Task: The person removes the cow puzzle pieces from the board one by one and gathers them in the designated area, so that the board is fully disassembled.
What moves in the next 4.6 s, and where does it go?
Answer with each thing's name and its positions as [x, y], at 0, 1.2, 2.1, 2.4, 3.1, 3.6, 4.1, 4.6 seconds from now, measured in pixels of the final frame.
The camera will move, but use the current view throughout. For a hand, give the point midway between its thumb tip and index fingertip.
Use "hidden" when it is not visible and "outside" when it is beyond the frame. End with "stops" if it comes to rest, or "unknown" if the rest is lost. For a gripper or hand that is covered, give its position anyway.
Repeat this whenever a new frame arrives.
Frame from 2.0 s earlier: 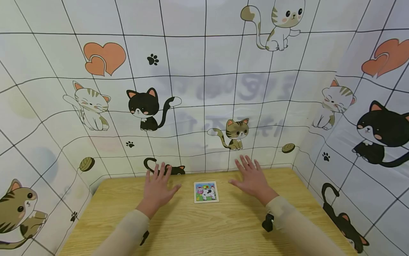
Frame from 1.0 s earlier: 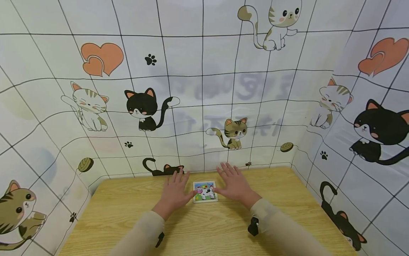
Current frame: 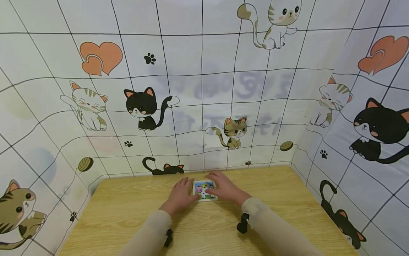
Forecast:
right hand: [208, 184] [199, 187] stops

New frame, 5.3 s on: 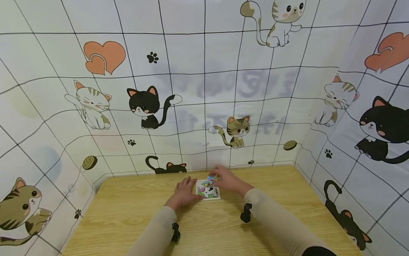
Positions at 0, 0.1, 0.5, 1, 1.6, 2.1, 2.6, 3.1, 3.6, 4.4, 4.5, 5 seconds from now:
blue and pink corner puzzle piece: [210, 178] [211, 178] [219, 176] [224, 175] [226, 177] [227, 180] stops
right hand: [213, 181] [214, 180] [221, 178] [227, 176] [229, 178] [230, 181] [231, 182] [228, 181] [219, 181] [206, 185] stops

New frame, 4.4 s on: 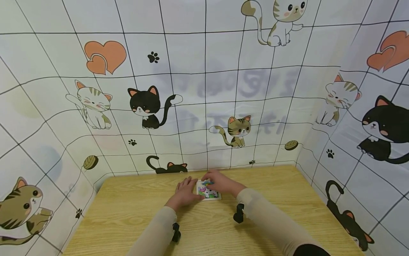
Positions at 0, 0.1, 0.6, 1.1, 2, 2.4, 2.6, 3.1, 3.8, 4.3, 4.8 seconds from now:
blue and yellow edge puzzle piece: [206, 183] [206, 183] [207, 183] [207, 182] [207, 183] [207, 184] [208, 184] [210, 184] [221, 179] [229, 176] [234, 175]
right hand: [207, 185] [206, 185] [207, 186] [207, 186] [209, 186] [209, 186] [209, 186] [210, 186] [221, 180] [228, 178] [235, 177]

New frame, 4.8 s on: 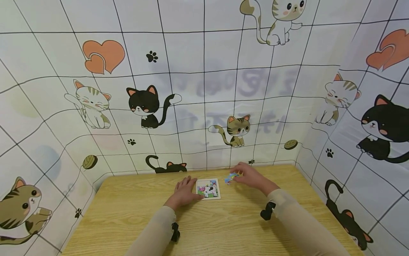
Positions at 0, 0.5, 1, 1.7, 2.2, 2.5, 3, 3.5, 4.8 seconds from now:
right hand: [234, 176] [238, 176] [239, 178] [238, 180] [238, 180] [238, 181] [238, 181] [233, 180] [213, 187]

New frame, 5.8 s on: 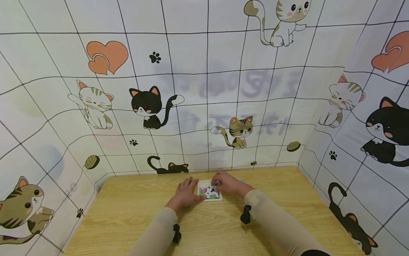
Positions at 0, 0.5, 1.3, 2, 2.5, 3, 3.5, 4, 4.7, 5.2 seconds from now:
blue and white corner puzzle piece: [216, 183] [216, 183] [216, 183] [217, 182] [220, 182] [226, 181] [232, 180] [239, 179] [247, 177] [250, 178]
right hand: [215, 188] [215, 188] [216, 185] [219, 185] [222, 184] [227, 182] [235, 181] [241, 180] [248, 179] [252, 178]

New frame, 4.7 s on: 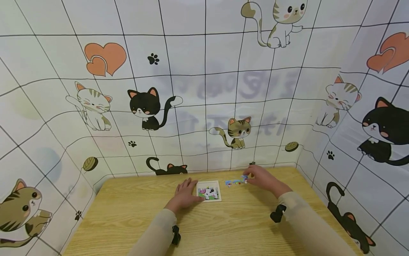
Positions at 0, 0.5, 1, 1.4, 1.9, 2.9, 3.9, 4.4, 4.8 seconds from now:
right hand: [247, 179] [250, 179] [250, 179] [249, 181] [249, 181] [247, 179] [225, 183] [213, 187] [207, 189]

